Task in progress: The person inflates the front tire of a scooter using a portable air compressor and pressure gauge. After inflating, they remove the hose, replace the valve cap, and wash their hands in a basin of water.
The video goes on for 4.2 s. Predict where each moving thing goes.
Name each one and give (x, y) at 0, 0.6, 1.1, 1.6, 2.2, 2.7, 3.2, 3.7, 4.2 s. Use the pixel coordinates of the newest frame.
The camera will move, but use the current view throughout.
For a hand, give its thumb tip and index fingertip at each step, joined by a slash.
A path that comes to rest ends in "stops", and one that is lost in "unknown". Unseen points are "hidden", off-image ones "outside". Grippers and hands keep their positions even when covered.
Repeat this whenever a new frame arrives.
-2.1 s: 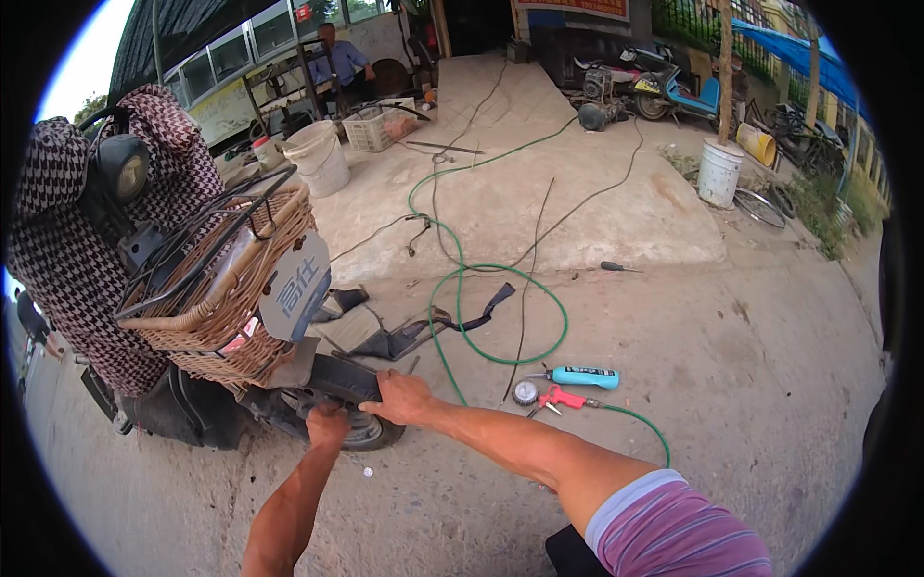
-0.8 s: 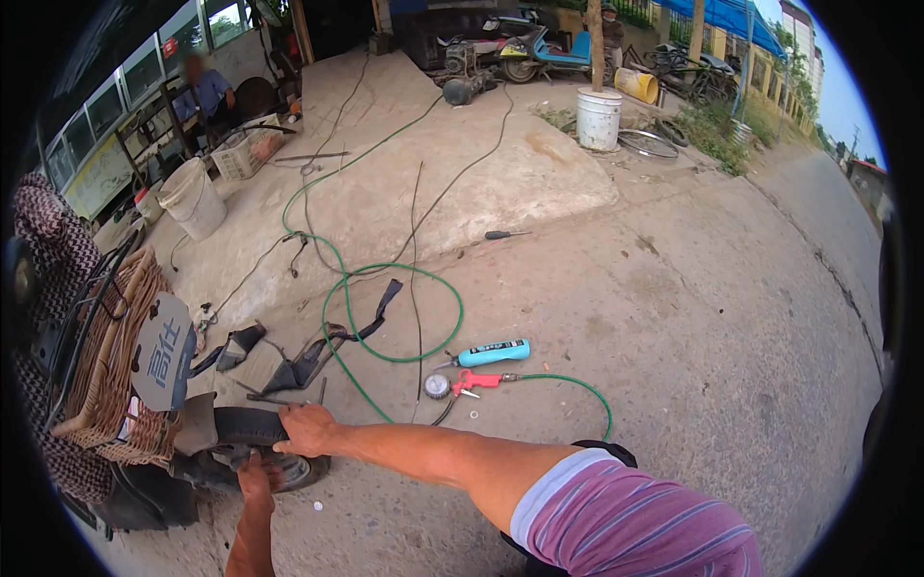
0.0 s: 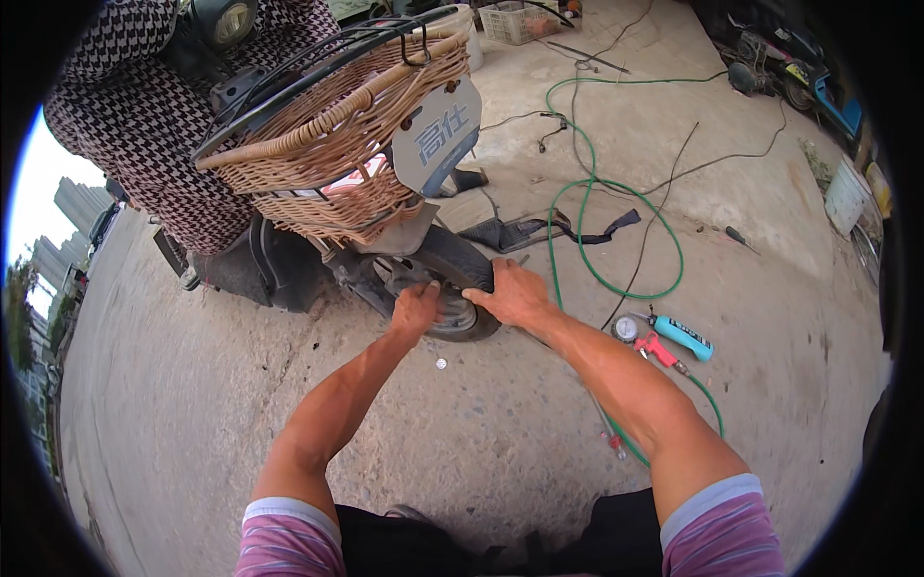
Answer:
left hand: (438, 290)/(437, 296) (437, 289)/(431, 289) (441, 286)/(434, 287) (442, 289)/(439, 298) (443, 305)/(437, 314) (429, 341)/(426, 348) (421, 342)/(417, 349) (441, 348)/(441, 353) (377, 462)/(377, 464)
right hand: (471, 293)/(502, 269) (469, 295)/(500, 270) (470, 294)/(501, 271) (469, 294)/(501, 269) (512, 315)/(524, 292) outside/(638, 576) (682, 479)/(694, 469) (510, 509)/(519, 494) (507, 546)/(520, 548)

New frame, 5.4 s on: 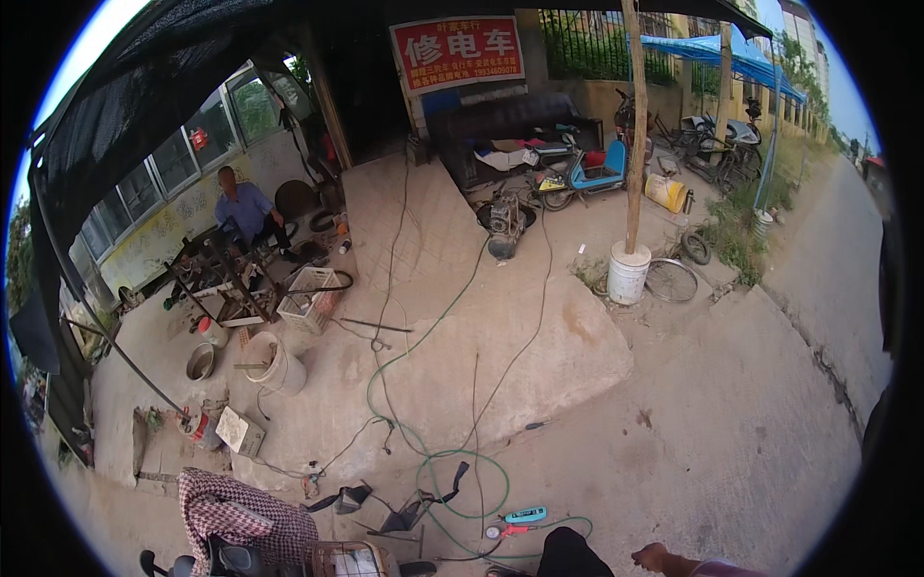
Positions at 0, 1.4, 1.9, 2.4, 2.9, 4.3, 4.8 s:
small metal valve parts: hidden hidden hidden (534, 198) (474, 173) hidden hidden
left hand: outside (443, 312)/(439, 318) (493, 171)/(494, 170) (397, 325)/(400, 337) (404, 276)/(405, 284) (408, 264)/(413, 275) (403, 287)/(408, 295)
right hand: (640, 560)/(643, 564) (562, 321)/(563, 326) (566, 301)/(567, 302) (536, 192)/(531, 196) (484, 164)/(473, 171) (517, 223)/(521, 224) (473, 231)/(475, 232)

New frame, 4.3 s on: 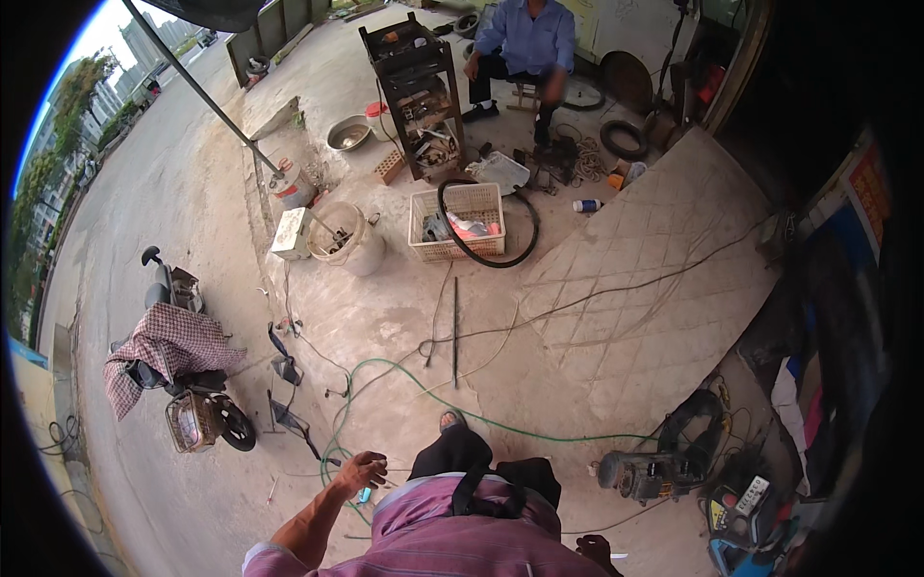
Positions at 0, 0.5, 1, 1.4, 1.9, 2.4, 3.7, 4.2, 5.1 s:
small metal valve parts: hidden hidden hidden hidden hidden (516, 347) (465, 331) (440, 306) (394, 218)
left hand: (382, 462)/(384, 461) (389, 435)/(392, 437) (373, 471)/(376, 473) (373, 488)/(376, 490) (383, 492)/(389, 493) (380, 488)/(387, 489) (371, 516)/(374, 517) (339, 475)/(349, 478) (261, 286)/(276, 296)
right hand: (578, 541)/(582, 541) (575, 474)/(574, 477) (572, 393)/(573, 397) (558, 382)/(559, 385) (571, 371)/(571, 374) (507, 317)/(497, 329) (463, 306)/(457, 318) (434, 285)/(431, 296) (391, 211)/(391, 219)

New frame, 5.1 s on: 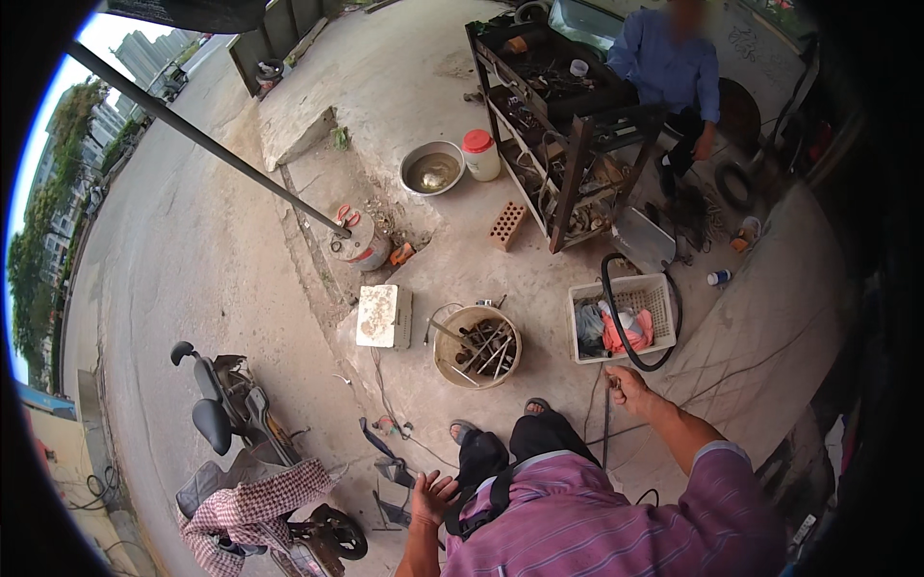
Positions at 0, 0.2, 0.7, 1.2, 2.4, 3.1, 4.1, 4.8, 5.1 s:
small metal valve parts: (612, 381) (601, 398) (570, 428) (535, 425) (547, 421) (530, 441) (494, 393) (412, 311) (357, 309)
left hand: (419, 474)/(437, 473) (384, 464)/(404, 464) (328, 478)/(349, 479) (361, 470)/(381, 470) (353, 506)/(371, 504) (359, 461)/(374, 461) (355, 481)/(369, 483) (345, 464)/(352, 465) (317, 353)/(322, 357)
right hand: (609, 371)/(605, 378) (602, 383)/(597, 391) (579, 415)/(570, 422) (548, 415)/(538, 424) (553, 409)/(544, 416) (534, 425)/(528, 429) (501, 380)/(501, 387) (425, 308)/(422, 316) (374, 295)/(369, 307)

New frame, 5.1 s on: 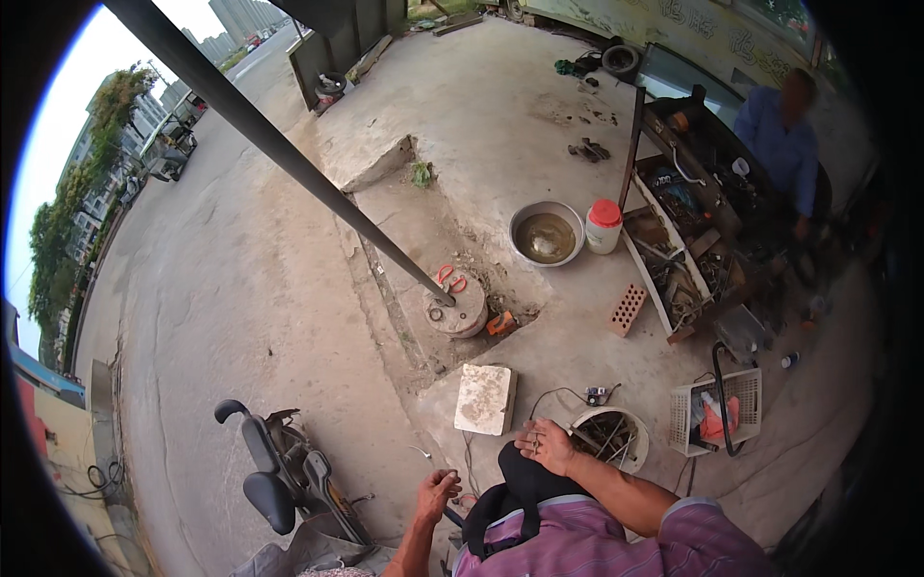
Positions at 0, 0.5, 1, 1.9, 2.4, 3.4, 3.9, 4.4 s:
small metal valve parts: (533, 444) (479, 382) (480, 326) (472, 295) stops
left hand: (453, 475)/(455, 474) (491, 392)/(490, 395) (484, 335)/(484, 339) (478, 306)/(475, 310) (541, 244)/(547, 248) (540, 234)/(543, 246) (537, 244)/(533, 249) (556, 232)/(556, 241)
right hand: (540, 419)/(526, 427) (477, 371)/(469, 377) (574, 250)/(566, 261) (569, 234)/(558, 248) (569, 236)/(558, 252) (552, 232)/(541, 246) (561, 236)/(554, 258) (553, 230)/(548, 242)

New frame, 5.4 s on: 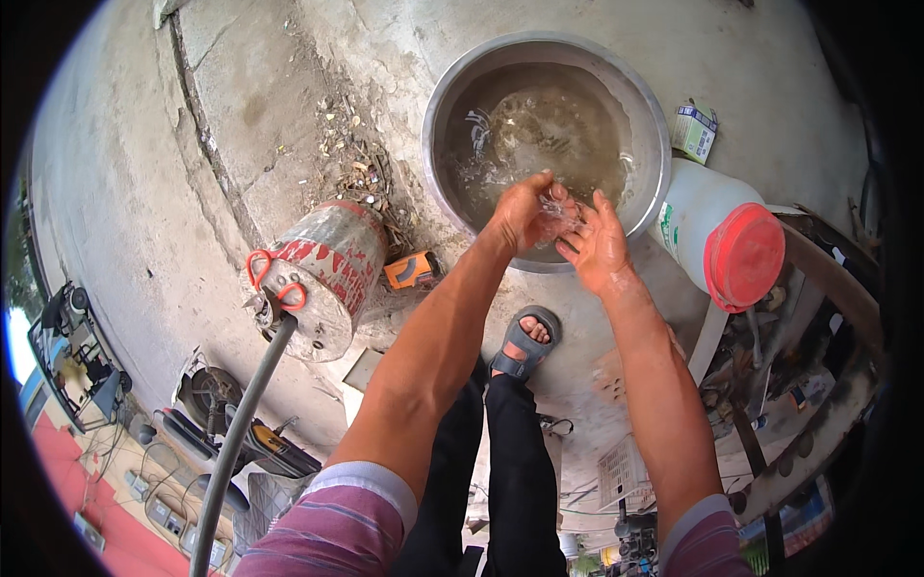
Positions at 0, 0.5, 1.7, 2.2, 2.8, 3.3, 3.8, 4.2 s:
left hand: (545, 171)/(564, 192) (646, 248)/(644, 236) outside/(291, 551) outside outside outside outside outside
right hand: (600, 193)/(567, 200) (619, 227)/(554, 218) (622, 360)/(610, 347) (397, 491)/(411, 467) (344, 410)/(355, 402) (297, 499)/(305, 493) (314, 546)/(318, 535) (314, 512)/(315, 503)

